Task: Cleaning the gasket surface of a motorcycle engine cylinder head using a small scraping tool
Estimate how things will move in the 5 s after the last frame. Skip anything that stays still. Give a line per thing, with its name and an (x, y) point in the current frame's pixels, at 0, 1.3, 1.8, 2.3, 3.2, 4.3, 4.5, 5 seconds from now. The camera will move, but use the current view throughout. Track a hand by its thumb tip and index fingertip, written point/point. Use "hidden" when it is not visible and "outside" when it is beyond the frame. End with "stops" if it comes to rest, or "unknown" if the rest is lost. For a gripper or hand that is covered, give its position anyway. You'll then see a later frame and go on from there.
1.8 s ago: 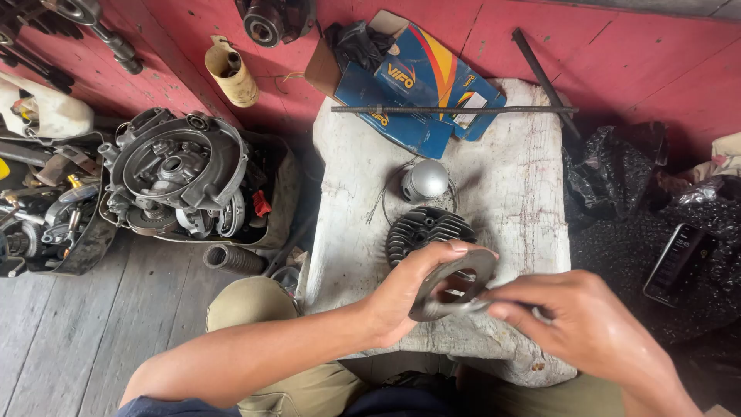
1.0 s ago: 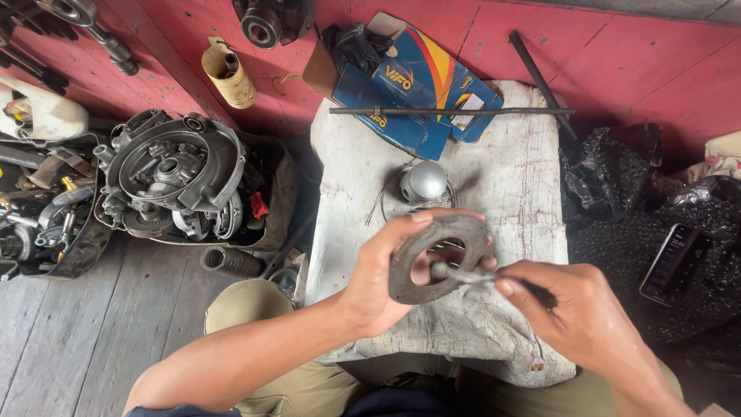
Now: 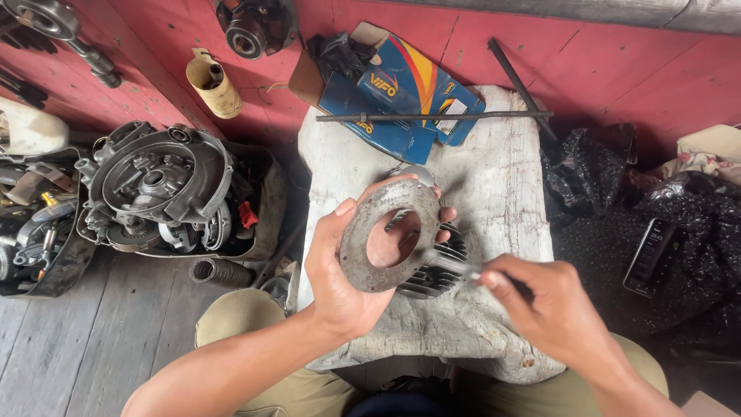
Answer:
flat gray metal ring plate: (390, 236) (398, 241) (403, 244) (392, 239) (391, 237) (392, 238) (392, 240) (427, 269)
small toothbrush-like brush with blue handle: (475, 271) (455, 296) (470, 283) (492, 256) (455, 296) (464, 282) (451, 295) (444, 305)
left hand: (350, 204)/(415, 187) (362, 206)/(423, 195) (368, 210)/(429, 203) (353, 211)/(413, 190) (351, 207)/(409, 188) (353, 207)/(410, 189) (355, 206)/(412, 189) (409, 234)/(456, 227)
right hand: (485, 279)/(474, 283) (459, 302)/(459, 309) (473, 288)/(481, 305) (501, 267)/(498, 278) (461, 302)/(467, 312) (471, 290)/(477, 304) (457, 303)/(460, 310) (454, 309)/(462, 319)

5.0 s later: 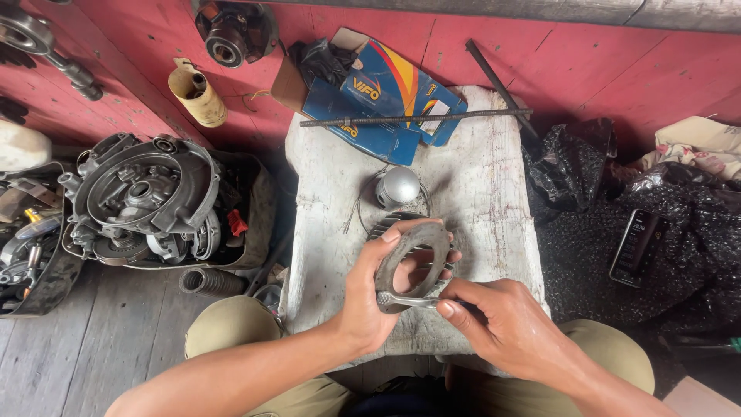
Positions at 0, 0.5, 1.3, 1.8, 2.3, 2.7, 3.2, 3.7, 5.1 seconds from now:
flat gray metal ring plate: (413, 268) (418, 274) (391, 255) (411, 277) (413, 274) (361, 236) (382, 249) (416, 280) (426, 286)
small toothbrush-like brush with blue handle: (433, 303) (441, 293) (428, 305) (467, 262) (438, 303) (450, 275) (459, 259) (454, 266) (479, 265)
left hand: (394, 235)/(440, 225) (404, 243)/(443, 231) (362, 231)/(410, 209) (395, 247)/(437, 229) (402, 245)/(441, 233) (316, 212)/(380, 183) (354, 227)/(402, 200) (401, 239)/(444, 239) (416, 244)/(441, 253)
right hand: (442, 306)/(452, 316) (447, 301)/(459, 317) (434, 312)/(448, 326) (475, 273)/(480, 294) (444, 309)/(459, 325) (458, 284)/(475, 301) (468, 269)/(480, 289) (462, 279)/(467, 295) (459, 293)/(477, 242)

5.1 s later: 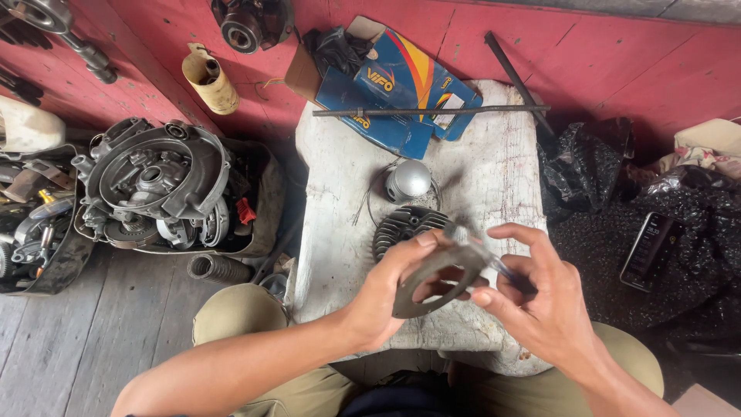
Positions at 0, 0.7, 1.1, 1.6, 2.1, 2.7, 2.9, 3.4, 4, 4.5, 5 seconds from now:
flat gray metal ring plate: (440, 281) (427, 257) (411, 246) (414, 260) (478, 290) (434, 252) (430, 251) (432, 255) (431, 257) stops
small toothbrush-like brush with blue handle: (494, 262) (501, 246) (533, 233) (439, 329) (568, 266) (515, 243) (470, 258) (453, 284) (459, 281) (457, 280) (478, 257)
left hand: (432, 238)/(457, 248) (409, 210)/(468, 226) (385, 204)/(442, 197) (387, 220)/(430, 213) (417, 215)/(461, 215) (399, 212)/(474, 216) (402, 212)/(470, 210) (410, 218)/(469, 219) (412, 218)/(466, 219) (411, 219)/(464, 221) (413, 220)/(470, 225)
right hand: (473, 290)/(493, 239) (507, 259)/(499, 272) (524, 254)/(527, 246) (432, 324)/(441, 296) (516, 271)/(512, 271) (525, 252)/(515, 247) (482, 267)/(475, 275) (463, 290)/(472, 303) (463, 286)/(470, 302) (466, 286)/(472, 299) (489, 266)/(486, 280)

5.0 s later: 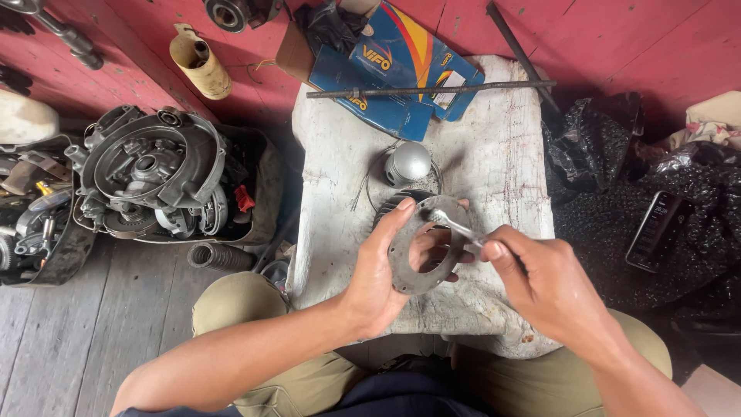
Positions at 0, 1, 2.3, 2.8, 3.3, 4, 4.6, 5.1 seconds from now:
flat gray metal ring plate: (428, 246) (459, 256) (448, 258) (448, 255) (445, 254) (440, 246) (439, 241) (436, 236)
small toothbrush-like brush with blue handle: (478, 240) (509, 244) (476, 244) (485, 241) (504, 219) (517, 211) (506, 217) (494, 221)
left hand: (409, 202)/(469, 206) (430, 209)/(508, 181) (449, 225)/(489, 232) (447, 217)/(490, 226) (444, 214)/(490, 218) (436, 208)/(489, 203) (431, 202)/(484, 200) (419, 195)/(480, 191)
right hand: (490, 248)/(487, 263) (515, 243)/(549, 260) (467, 261)/(497, 236) (475, 253)/(503, 236) (501, 225)/(522, 219) (516, 211)/(530, 212) (502, 217)/(519, 214) (490, 223)/(519, 229)

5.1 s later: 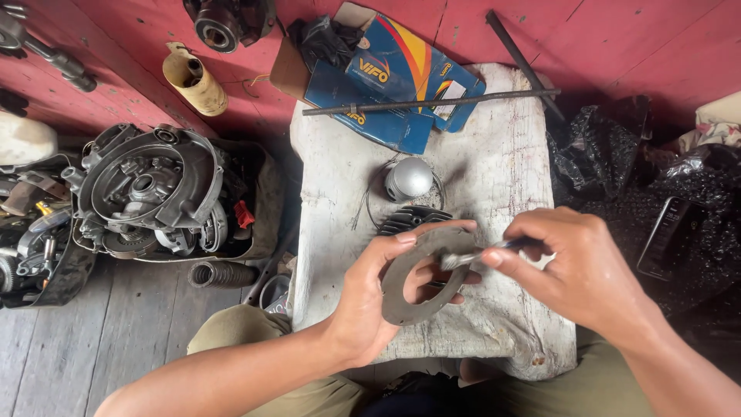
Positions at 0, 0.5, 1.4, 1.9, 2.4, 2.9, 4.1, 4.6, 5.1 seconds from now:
flat gray metal ring plate: (428, 276) (394, 245) (432, 284) (427, 281) (425, 278) (386, 242) (430, 286) (403, 260) (385, 248)
small toothbrush-like brush with blue handle: (490, 251) (478, 252) (460, 271) (502, 225) (446, 294) (472, 257) (478, 251) (483, 237) (457, 269)
left hand: (409, 236)/(473, 226) (357, 213)/(427, 187) (419, 247)/(467, 237) (410, 244)/(454, 241) (407, 241)/(463, 228) (342, 214)/(409, 178) (417, 247)/(469, 234) (376, 229)/(431, 200) (347, 223)/(402, 186)
right hand: (485, 255)/(516, 259) (476, 253)/(517, 271) (456, 277)/(483, 274) (499, 225)/(513, 236) (439, 303)/(460, 284) (466, 264)/(502, 269) (473, 258)/(495, 254) (480, 240)/(511, 251) (452, 270)/(491, 282)

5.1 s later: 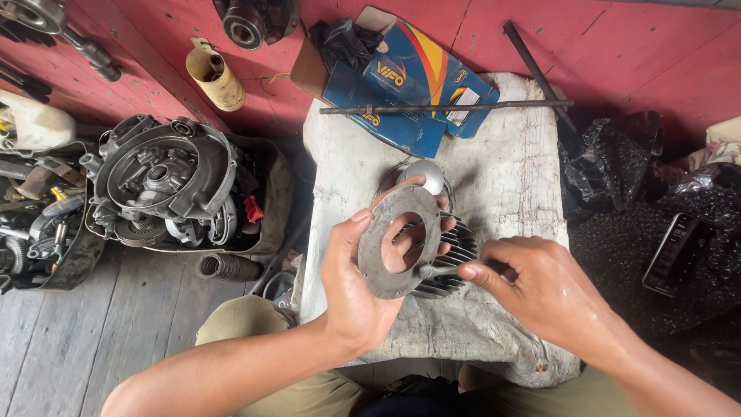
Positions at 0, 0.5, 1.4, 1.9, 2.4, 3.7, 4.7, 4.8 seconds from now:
flat gray metal ring plate: (401, 242) (418, 258) (435, 280) (408, 252) (399, 245) (435, 283) (395, 255) (398, 258)
small toothbrush-like brush with blue handle: (467, 270) (449, 291) (500, 239) (488, 242) (460, 277) (499, 243) (452, 288) (453, 290)
left hand: (365, 216)/(420, 183) (392, 234)/(445, 202) (420, 246)/(470, 225) (375, 225)/(433, 192) (364, 226)/(418, 184) (418, 254)/(467, 227) (360, 246)/(412, 188) (362, 249)/(414, 193)
right hand: (462, 270)/(500, 284) (446, 305)/(473, 291) (496, 246)/(514, 243) (484, 241)/(514, 258) (454, 276)/(486, 289) (498, 246)/(511, 244) (448, 288)/(474, 296) (446, 292)/(472, 298)

